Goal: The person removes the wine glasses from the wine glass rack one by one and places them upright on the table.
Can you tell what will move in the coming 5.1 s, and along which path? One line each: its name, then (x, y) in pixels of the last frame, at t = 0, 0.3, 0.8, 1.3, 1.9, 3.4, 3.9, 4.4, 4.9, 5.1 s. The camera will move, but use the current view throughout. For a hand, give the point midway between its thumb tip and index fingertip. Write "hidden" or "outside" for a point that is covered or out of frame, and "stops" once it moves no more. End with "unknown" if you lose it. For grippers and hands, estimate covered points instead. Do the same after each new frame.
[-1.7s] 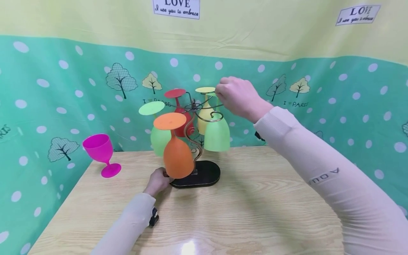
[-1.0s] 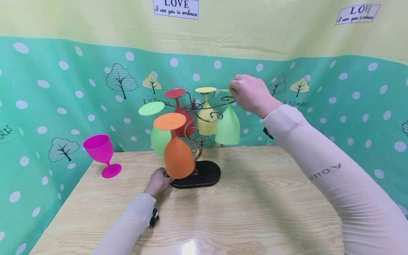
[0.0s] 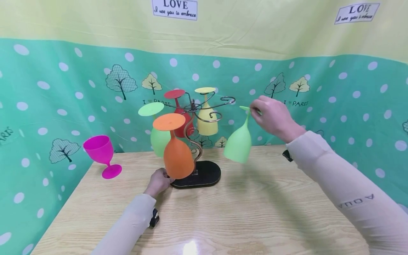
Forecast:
green plastic wine glass: (239, 140) (237, 149) (223, 165) (216, 174) (210, 181) (187, 190) (169, 188) (154, 182) (141, 172) (138, 167)
left hand: (168, 178) (168, 178) (168, 179) (171, 183) (189, 193) (172, 193) (153, 188) (139, 180) (128, 170) (125, 163)
right hand: (251, 110) (249, 121) (240, 137) (237, 151) (235, 163) (221, 177) (218, 175) (220, 169) stops

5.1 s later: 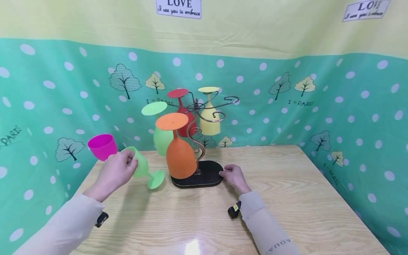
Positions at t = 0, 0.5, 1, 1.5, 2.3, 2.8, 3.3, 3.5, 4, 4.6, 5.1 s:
green plastic wine glass: (141, 166) (139, 159) (137, 153) (134, 152) (131, 152) stops
left hand: (128, 162) (132, 152) (132, 148) (129, 147) (130, 146) (145, 152) (157, 162) (161, 167) (170, 176) (171, 178) (171, 179)

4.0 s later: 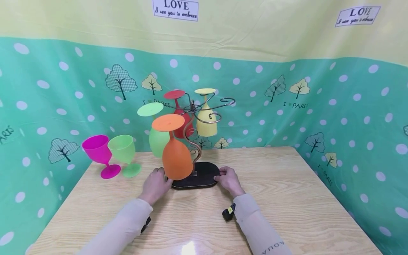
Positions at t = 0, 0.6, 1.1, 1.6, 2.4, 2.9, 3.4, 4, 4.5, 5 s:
right hand: (215, 175) (215, 175) (216, 175) (231, 156) (239, 108) (219, 87) (202, 92) (200, 93) (206, 87) (209, 84)

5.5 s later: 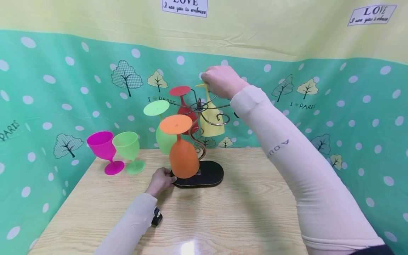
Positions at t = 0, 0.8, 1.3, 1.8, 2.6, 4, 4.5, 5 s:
yellow plastic wine glass: (212, 117) (209, 115) (210, 114) (219, 112) (236, 113) (245, 150) (232, 166) (226, 175)
left hand: (170, 178) (170, 177) (170, 178) (170, 178) (170, 178) (170, 179) (170, 180) (183, 197)
right hand: (207, 83) (208, 81) (210, 82) (221, 79) (242, 80) (264, 125) (254, 143) (252, 158)

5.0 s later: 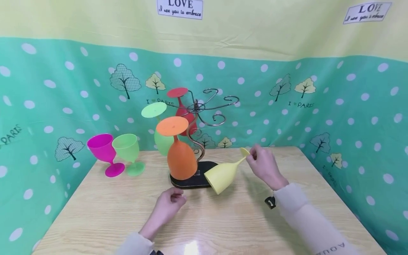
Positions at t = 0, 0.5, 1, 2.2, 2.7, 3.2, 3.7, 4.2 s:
yellow plastic wine glass: (224, 175) (216, 182) (209, 183) (190, 186) (178, 190) (166, 184) (145, 177) (134, 171)
left hand: (182, 196) (199, 202) (197, 201) (173, 186) (163, 185) (152, 181) (138, 175) (125, 168)
right hand: (249, 157) (244, 168) (237, 174) (219, 180) (220, 175) stops

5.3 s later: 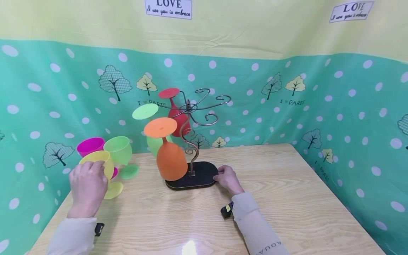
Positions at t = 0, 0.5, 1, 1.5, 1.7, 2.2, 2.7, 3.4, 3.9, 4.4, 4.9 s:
orange plastic wine glass: (170, 156) (170, 156) (170, 156) (170, 156) (170, 156) (171, 156) (168, 159) (166, 153) (177, 151) (184, 163) (182, 182)
left hand: (97, 167) (96, 166) (99, 162) (125, 147) (132, 141) (153, 133) (150, 131) (152, 114) (165, 113) (170, 126) (167, 151)

